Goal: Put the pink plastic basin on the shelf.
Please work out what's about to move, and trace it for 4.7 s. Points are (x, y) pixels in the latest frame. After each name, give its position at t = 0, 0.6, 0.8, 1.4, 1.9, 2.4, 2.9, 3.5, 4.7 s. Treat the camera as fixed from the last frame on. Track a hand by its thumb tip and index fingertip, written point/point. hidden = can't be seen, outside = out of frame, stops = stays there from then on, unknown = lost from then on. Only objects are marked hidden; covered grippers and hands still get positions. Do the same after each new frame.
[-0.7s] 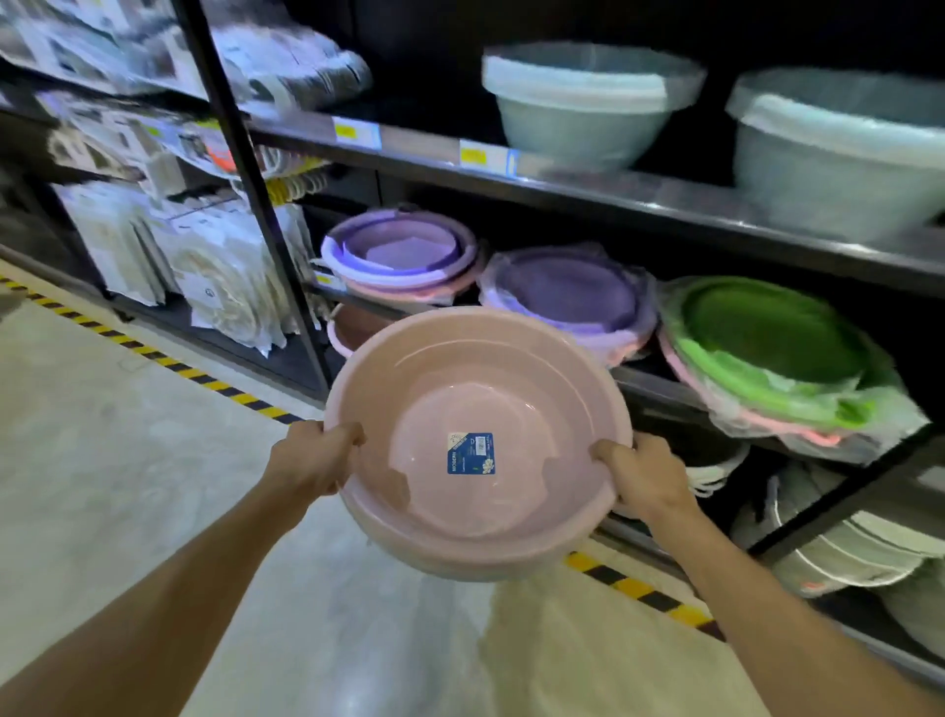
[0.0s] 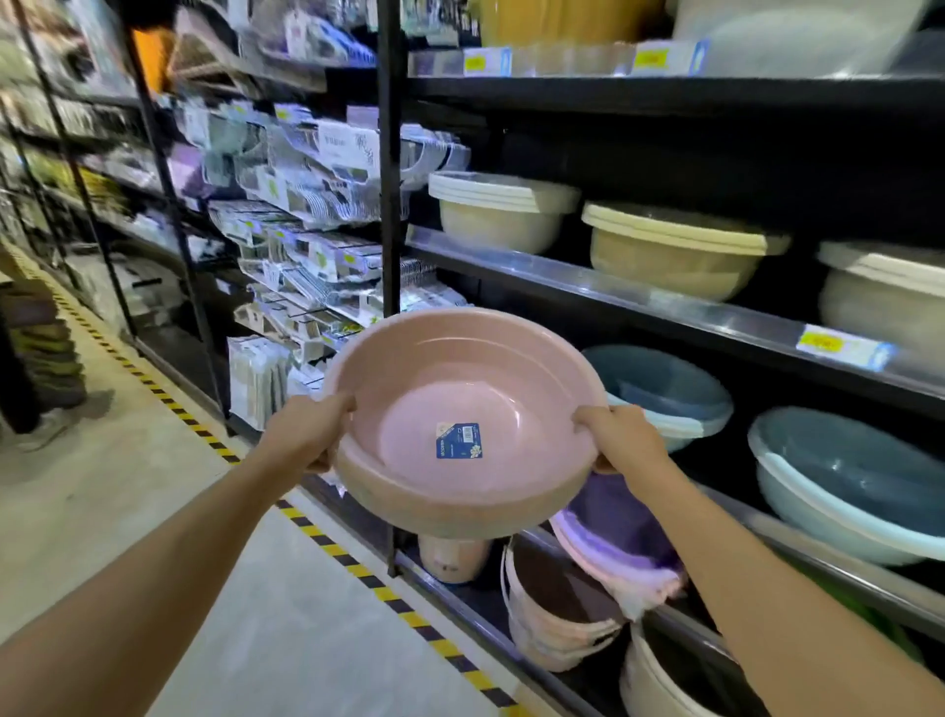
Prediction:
stack of plastic basins with pink one on top: (465, 421) (459, 374) (469, 352) (480, 334) (494, 337) (491, 345) (481, 322) stops
left hand: (352, 402)/(343, 428) (378, 354)/(374, 375) (400, 333)/(396, 351) (435, 306)/(428, 324) (457, 305)/(454, 320) (459, 306)/(455, 330) (453, 323)/(450, 318) (458, 323)/(455, 322) (453, 333)/(452, 323)
right hand: (573, 415)/(577, 428) (536, 371)/(543, 384) (539, 353)/(548, 366) (543, 338)/(545, 354) (554, 348)/(547, 350) (546, 349)/(551, 363) (496, 343)/(528, 350) (496, 347)/(517, 351) (490, 351)/(525, 351)

